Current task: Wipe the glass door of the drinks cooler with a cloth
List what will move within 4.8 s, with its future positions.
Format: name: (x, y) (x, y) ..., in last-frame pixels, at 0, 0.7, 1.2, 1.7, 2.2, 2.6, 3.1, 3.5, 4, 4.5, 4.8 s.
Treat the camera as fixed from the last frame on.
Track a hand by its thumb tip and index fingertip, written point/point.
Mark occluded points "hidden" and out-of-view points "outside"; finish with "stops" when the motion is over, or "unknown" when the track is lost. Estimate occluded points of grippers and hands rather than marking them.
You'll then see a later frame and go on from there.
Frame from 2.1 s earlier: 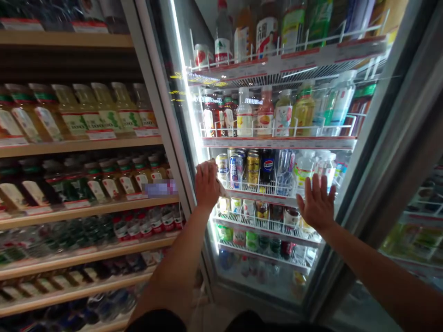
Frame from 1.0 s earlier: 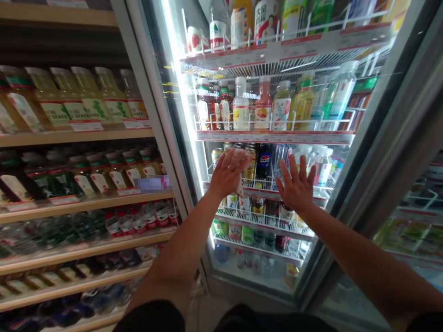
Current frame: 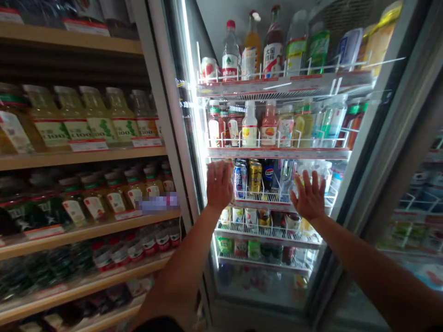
small pale cloth: (223, 170) (267, 141) (265, 187) (225, 201) (214, 198) (239, 185) (262, 187) (257, 173) (268, 176) (269, 195) (251, 167)
left hand: (230, 184)/(233, 168) (267, 147)/(283, 130) (254, 190)/(272, 185) (225, 209)/(234, 198) (217, 210)/(218, 196) (239, 199)/(246, 187) (259, 196)/(273, 190) (258, 185)/(268, 177) (265, 189)/(276, 176) (264, 201)/(278, 196) (250, 184)/(263, 173)

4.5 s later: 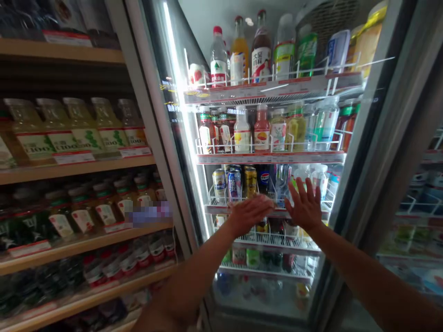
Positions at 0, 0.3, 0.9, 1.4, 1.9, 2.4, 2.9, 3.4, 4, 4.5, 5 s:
small pale cloth: (263, 204) (243, 176) (267, 191) (263, 182) (245, 162) (246, 153) (254, 175) (257, 204) (241, 202) (213, 193) (219, 188)
left hand: (258, 211)/(271, 206) (243, 193)/(255, 182) (261, 198)/(275, 191) (255, 192)/(272, 184) (244, 177)/(258, 162) (246, 170)/(258, 153) (252, 189)/(265, 175) (249, 211)/(263, 202) (237, 211)/(249, 203) (214, 207)/(223, 194) (221, 204)/(226, 189)

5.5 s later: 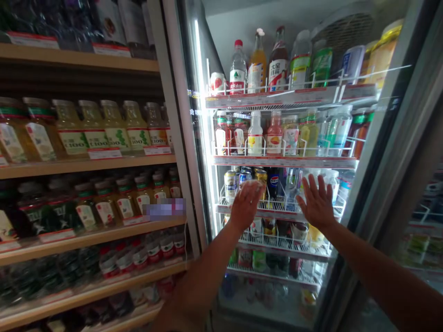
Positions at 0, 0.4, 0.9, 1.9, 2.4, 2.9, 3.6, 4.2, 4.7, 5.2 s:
small pale cloth: (253, 190) (260, 183) (274, 213) (291, 190) (284, 196) (281, 181) (274, 199) (277, 169) (292, 195) (278, 196)
left hand: (252, 201)/(262, 189) (257, 195)/(268, 184) (267, 214)/(283, 211) (260, 212)/(265, 196) (251, 201)/(253, 188) (251, 202)/(253, 188) (242, 197)/(242, 183) stops
right hand: (296, 197)/(304, 180) (296, 198)/(304, 182) (297, 198)/(304, 182) (295, 200)/(286, 190) (294, 200)/(283, 191) (288, 192)/(274, 182) (284, 205)/(270, 197) (279, 185)/(270, 170) (298, 204)/(286, 193) (286, 203)/(273, 193)

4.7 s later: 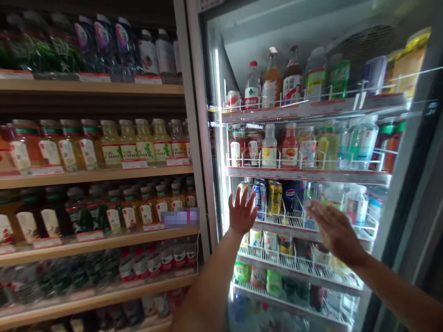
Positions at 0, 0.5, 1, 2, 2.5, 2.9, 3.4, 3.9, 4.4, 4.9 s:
small pale cloth: (311, 208) (295, 209) (292, 191) (320, 232) (325, 188) (287, 177) (303, 191) (331, 245) (320, 253) (331, 251)
right hand: (319, 219)/(305, 206) (305, 217)/(291, 205) (300, 209)/(288, 196) (334, 235)/(316, 224) (328, 210)/(320, 194) (290, 195)/(282, 179) (307, 202)/(297, 189) (346, 248)/(324, 230) (328, 258)/(309, 248) (340, 252)/(320, 242)

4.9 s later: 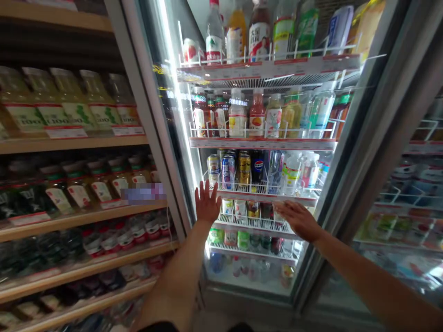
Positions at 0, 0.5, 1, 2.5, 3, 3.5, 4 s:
small pale cloth: (279, 210) (267, 197) (251, 183) (262, 219) (288, 221) (267, 206) (238, 182)
left hand: (218, 195)/(216, 182) (215, 204)/(213, 190) (215, 206)/(212, 192) (221, 209)/(220, 196) (228, 208)/(226, 195) (227, 213)/(227, 198) (212, 207)/(212, 194)
right hand: (286, 210)/(271, 204) (273, 205)/(259, 195) (254, 197)/(243, 183) (269, 222)/(255, 215) (298, 228)/(283, 221) (271, 215)/(260, 205) (239, 200)/(230, 187)

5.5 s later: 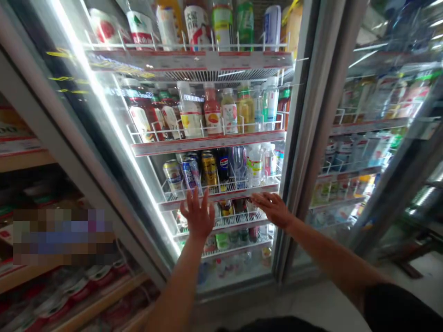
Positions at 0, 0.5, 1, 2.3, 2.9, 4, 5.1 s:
small pale cloth: (257, 199) (263, 186) (253, 162) (181, 91) (146, 153) (277, 145) (222, 195)
left hand: (212, 204)/(207, 190) (213, 192)/(206, 178) (213, 194)/(206, 180) (172, 194)/(164, 180) (171, 195)/(164, 180) (200, 198)/(197, 185) (190, 209)/(189, 195)
right hand: (264, 199)/(252, 193) (267, 190)/(257, 183) (259, 172)/(249, 162) (191, 115)/(166, 87) (164, 154)/(135, 151) (279, 159)/(276, 145) (230, 202)/(214, 200)

